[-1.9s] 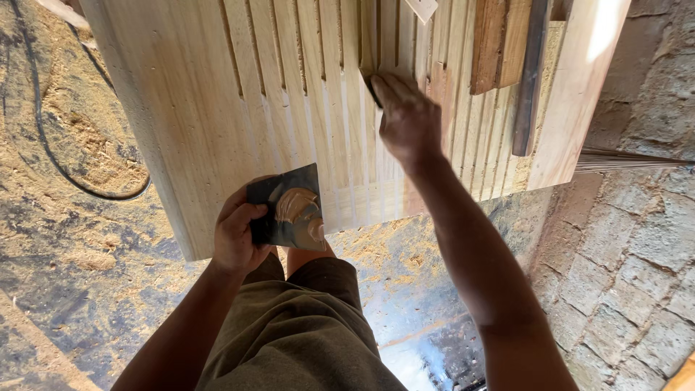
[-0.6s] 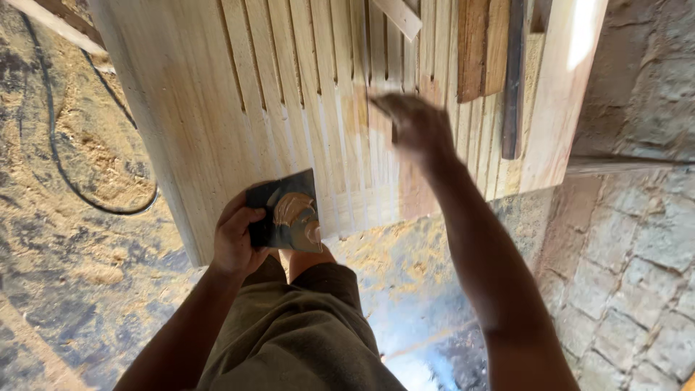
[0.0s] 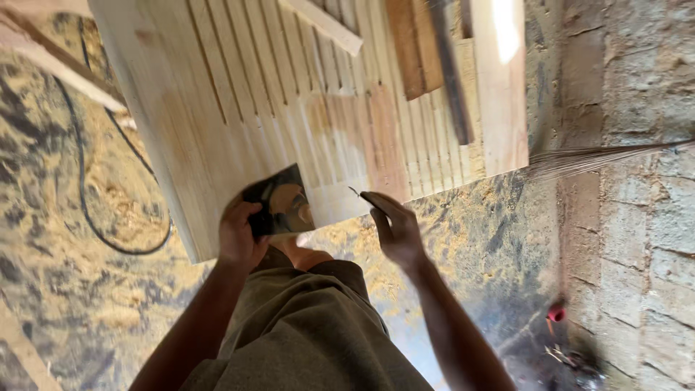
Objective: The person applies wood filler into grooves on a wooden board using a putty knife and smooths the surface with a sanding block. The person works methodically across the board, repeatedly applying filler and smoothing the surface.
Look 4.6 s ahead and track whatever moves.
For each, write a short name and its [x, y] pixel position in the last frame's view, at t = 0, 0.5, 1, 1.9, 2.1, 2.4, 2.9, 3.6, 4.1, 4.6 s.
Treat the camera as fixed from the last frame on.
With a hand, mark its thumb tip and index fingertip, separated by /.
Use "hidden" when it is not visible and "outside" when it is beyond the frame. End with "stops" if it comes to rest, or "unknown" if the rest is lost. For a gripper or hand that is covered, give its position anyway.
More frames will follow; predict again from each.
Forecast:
large metal scraper plate with wood filler: [278, 203] [376, 227] [275, 248] [191, 169] [191, 185] [189, 194] [187, 201] [201, 208] [259, 177] [254, 154]
small metal putty scraper: [367, 200] [388, 274] [403, 249] [307, 167] [299, 144] [305, 170] [315, 156] [294, 195] [286, 210] [337, 202]
left hand: [257, 198]/[265, 188] [349, 228]/[369, 203] [248, 257]/[261, 222] [169, 173]/[174, 158] [164, 189]/[174, 172] [166, 198]/[172, 181] [165, 204]/[173, 187] [180, 208]/[186, 195] [232, 174]/[242, 165] [223, 144]/[248, 132]
right hand: [372, 210]/[364, 193] [391, 289]/[396, 264] [405, 250]/[400, 233] [338, 177]/[302, 168] [322, 145]/[294, 136] [318, 176]/[300, 165] [336, 158]/[310, 153] [305, 203]/[289, 192] [290, 223]/[279, 199] [361, 206]/[346, 196]

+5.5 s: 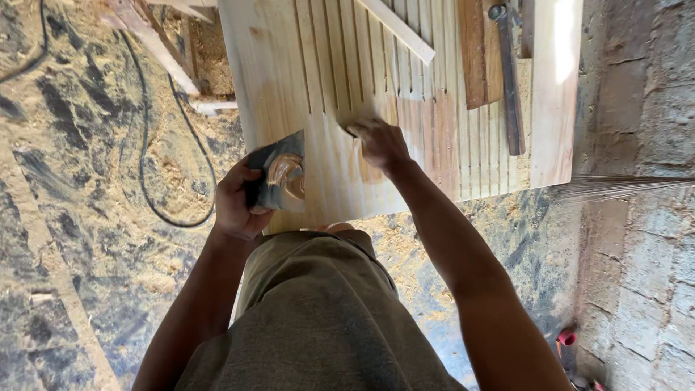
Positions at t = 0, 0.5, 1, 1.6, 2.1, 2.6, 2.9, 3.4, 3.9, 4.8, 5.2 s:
large metal scraper plate with wood filler: [276, 174] [295, 170] [418, 176] [439, 173] [454, 177] [454, 192] [468, 183] [462, 151] [440, 137] [401, 100] [396, 105]
small metal putty scraper: [352, 129] [369, 203] [463, 206] [483, 229] [510, 252] [542, 203] [556, 216] [535, 184] [465, 150] [472, 108] [470, 103]
left hand: [253, 167]/[275, 148] [275, 163]/[295, 151] [398, 167]/[413, 160] [427, 172]/[442, 159] [444, 181]/[456, 166] [444, 193]/[458, 180] [462, 178]/[468, 157] [456, 136]/[466, 132] [434, 126]/[444, 128] [388, 88]/[399, 83] [383, 93]/[395, 89]
right hand: [373, 136]/[350, 126] [374, 210]/[363, 197] [456, 217]/[462, 200] [489, 228]/[485, 225] [508, 245]/[506, 250] [541, 204]/[537, 204] [562, 212]/[550, 205] [539, 194]/[537, 183] [468, 156]/[463, 142] [474, 114]/[475, 106] [471, 105]/[473, 99]

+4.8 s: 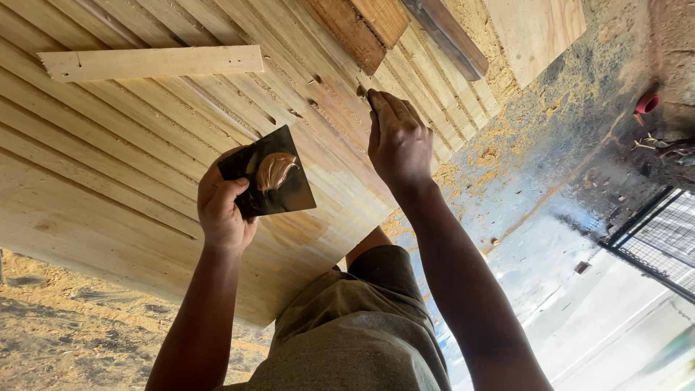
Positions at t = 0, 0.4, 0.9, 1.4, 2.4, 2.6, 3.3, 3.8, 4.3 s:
large metal scraper plate with wood filler: [269, 175] [270, 183] [265, 187] [273, 185] [286, 188] [293, 191] [339, 185] [326, 148] [311, 177]
small metal putty scraper: [370, 100] [362, 99] [341, 111] [379, 123] [397, 147] [378, 143] [385, 208] [368, 228] [411, 146]
left hand: [241, 181]/[251, 154] [242, 188]/[253, 161] [239, 193]/[250, 167] [246, 189]/[256, 161] [259, 190]/[269, 164] [269, 190]/[281, 164] [322, 182]/[338, 162] [304, 150]/[312, 130] [283, 181]/[293, 167]
right hand: [377, 108]/[372, 93] [365, 102]/[363, 87] [351, 117]/[348, 92] [384, 132]/[381, 109] [400, 152]/[402, 127] [381, 154]/[387, 125] [403, 216]/[388, 200] [392, 227]/[367, 221] [415, 152]/[409, 139]

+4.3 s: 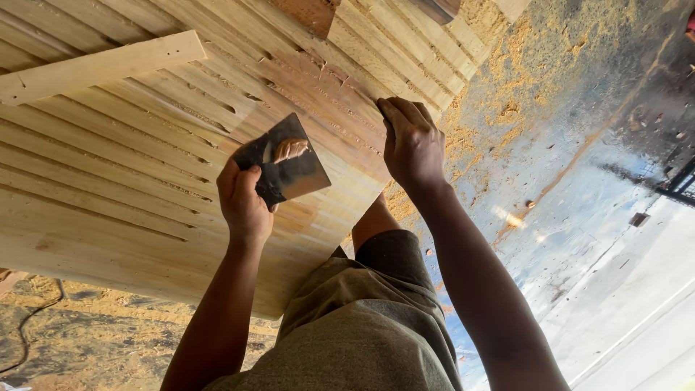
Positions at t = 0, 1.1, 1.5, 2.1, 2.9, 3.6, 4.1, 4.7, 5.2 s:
large metal scraper plate with wood filler: [282, 161] [308, 176] [328, 172] [354, 192] [329, 186] [328, 198] [339, 184] [336, 186] [304, 225]
small metal putty scraper: [383, 111] [392, 140] [404, 161] [390, 218] [412, 145] [388, 133] [404, 191] [408, 208] [365, 99]
left hand: [254, 169]/[262, 153] [280, 179]/[290, 164] [304, 167]/[315, 154] [337, 165]/[352, 163] [300, 177]/[310, 168] [302, 189]/[314, 182] [310, 178]/[321, 171] [309, 188]/[317, 181] [274, 236]/[279, 222]
right hand: [389, 116]/[380, 103] [392, 154]/[393, 124] [412, 163]/[402, 145] [399, 207]/[380, 209] [418, 142]/[415, 130] [395, 137]/[389, 114] [413, 198]/[415, 177] [420, 222]/[423, 201] [383, 104]/[367, 94]

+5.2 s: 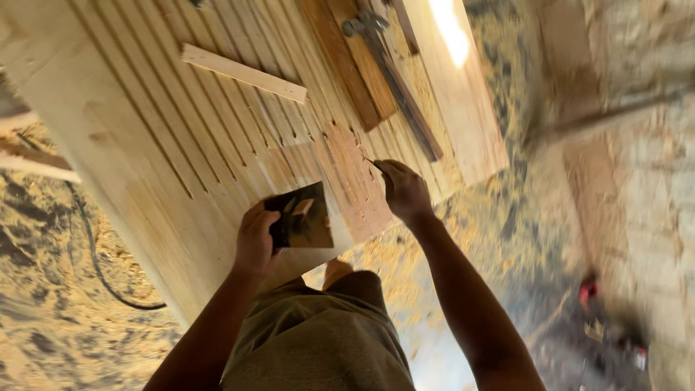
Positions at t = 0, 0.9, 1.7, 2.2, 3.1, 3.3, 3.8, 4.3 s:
large metal scraper plate with wood filler: [300, 217] [306, 306] [329, 282] [375, 251] [287, 244] [290, 247] [301, 249] [346, 246]
small metal putty scraper: [377, 166] [372, 192] [425, 251] [418, 277] [370, 243] [368, 240] [351, 256] [357, 296]
left hand: [275, 213]/[285, 205] [284, 316]/[290, 302] [327, 307]/[309, 295] [349, 256]/[358, 245] [263, 237]/[279, 245] [267, 239]/[281, 245] [278, 238]/[291, 246] [323, 239]/[334, 238]
right hand: [386, 174]/[379, 164] [395, 190]/[366, 187] [429, 255]/[420, 248] [425, 281]/[422, 266] [369, 247]/[364, 249] [363, 245]/[359, 247] [350, 261]/[351, 262] [361, 301]/[352, 298]

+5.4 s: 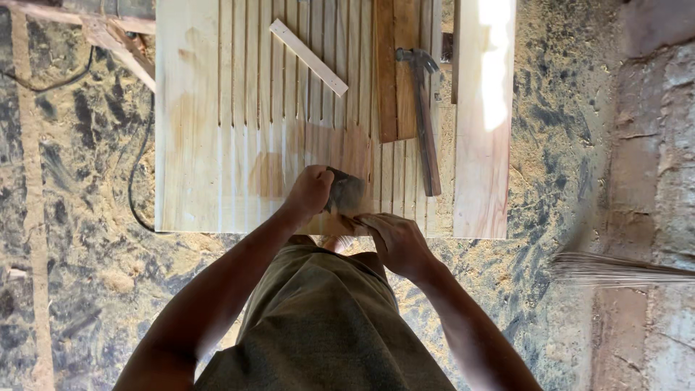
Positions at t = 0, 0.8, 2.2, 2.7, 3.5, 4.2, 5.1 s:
large metal scraper plate with wood filler: [344, 192] [345, 152] [306, 147] [286, 191] [285, 193] [291, 200] [303, 216]
small metal putty scraper: [359, 223] [366, 193] [384, 151] [370, 143] [375, 179] [373, 206] [371, 243]
left hand: [328, 174]/[327, 189] [326, 142]/[327, 152] [284, 146]/[295, 149] [267, 191]/[275, 193] [265, 193]/[275, 195] [272, 201]/[281, 202] [283, 214]/[293, 215]
right hand: [369, 226]/[360, 216] [373, 192]/[369, 182] [383, 148]/[380, 145] [379, 143]/[374, 135] [386, 191]/[370, 173] [379, 216]/[367, 200] [376, 253]/[366, 238]

